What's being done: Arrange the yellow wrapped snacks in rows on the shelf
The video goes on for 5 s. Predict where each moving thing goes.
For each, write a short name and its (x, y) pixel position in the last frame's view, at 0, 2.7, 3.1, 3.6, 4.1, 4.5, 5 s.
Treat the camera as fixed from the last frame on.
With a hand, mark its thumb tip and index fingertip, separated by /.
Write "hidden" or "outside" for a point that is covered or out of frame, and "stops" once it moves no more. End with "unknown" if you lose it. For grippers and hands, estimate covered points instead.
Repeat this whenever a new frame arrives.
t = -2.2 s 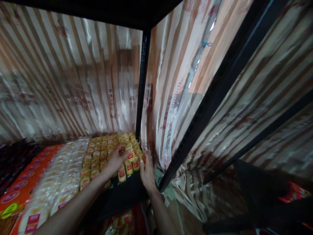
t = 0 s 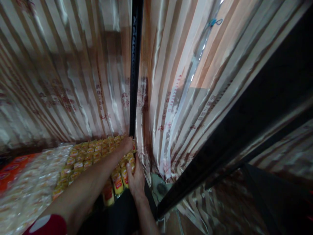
yellow wrapped snack with red label: hidden outside outside (128, 167) (132, 143) (133, 141) (136, 144)
left hand: (131, 144)/(135, 142) outside outside (125, 172)/(125, 159) (131, 144)/(132, 138) (134, 141)/(134, 138) (135, 146)/(136, 144)
right hand: (130, 165)/(136, 154) outside outside (135, 182)/(138, 168) (132, 162)/(134, 153) (130, 162)/(132, 154) (130, 162)/(131, 154)

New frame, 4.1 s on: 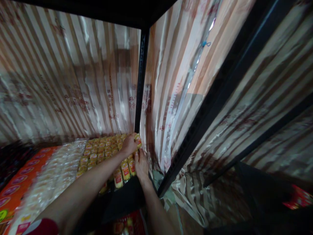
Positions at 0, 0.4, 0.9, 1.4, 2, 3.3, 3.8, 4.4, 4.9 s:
left hand: (137, 140)/(137, 135) (139, 138)/(139, 135) (140, 142)/(140, 141) (141, 141)/(141, 141) (140, 152)/(145, 150) outside unknown
right hand: (137, 154)/(139, 148) (136, 155)/(137, 149) (136, 155)/(136, 149) (136, 155)/(136, 150) (144, 169)/(142, 163) outside outside outside/(124, 232) (135, 207)/(137, 187)

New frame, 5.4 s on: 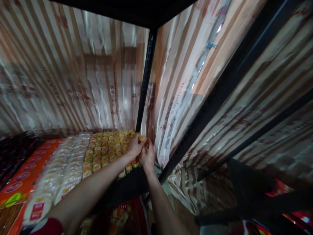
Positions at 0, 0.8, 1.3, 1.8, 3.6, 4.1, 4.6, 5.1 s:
left hand: (143, 141)/(143, 138) (142, 140)/(141, 136) (139, 142)/(139, 139) (140, 141)/(140, 138) outside/(106, 234) outside outside outside/(118, 231)
right hand: (145, 147)/(148, 138) (145, 147)/(145, 140) (141, 149)/(139, 147) (142, 148)/(144, 142) unknown

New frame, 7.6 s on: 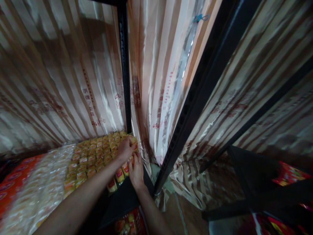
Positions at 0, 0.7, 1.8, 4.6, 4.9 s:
yellow wrapped snack with red label: (133, 142) (135, 145) hidden (134, 149) (134, 149)
right hand: (130, 160)/(132, 153) (131, 160)/(137, 150) (133, 160)/(135, 152) outside outside

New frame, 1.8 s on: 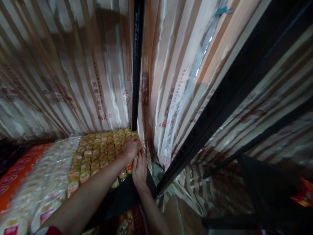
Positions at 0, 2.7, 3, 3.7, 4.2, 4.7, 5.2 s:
yellow wrapped snack with red label: hidden hidden hidden (119, 215) (127, 192) (134, 163) (137, 146)
right hand: (136, 158)/(138, 151) outside outside (115, 226)/(121, 209) (125, 196)/(126, 183) (139, 168)/(139, 159) (138, 170)/(137, 159)

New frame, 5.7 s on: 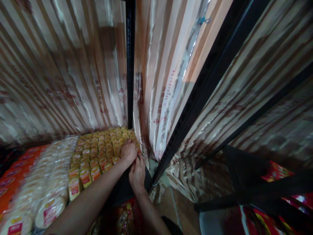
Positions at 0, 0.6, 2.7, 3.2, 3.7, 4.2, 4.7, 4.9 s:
yellow wrapped snack with red label: hidden hidden hidden hidden outside outside (102, 234) (113, 221)

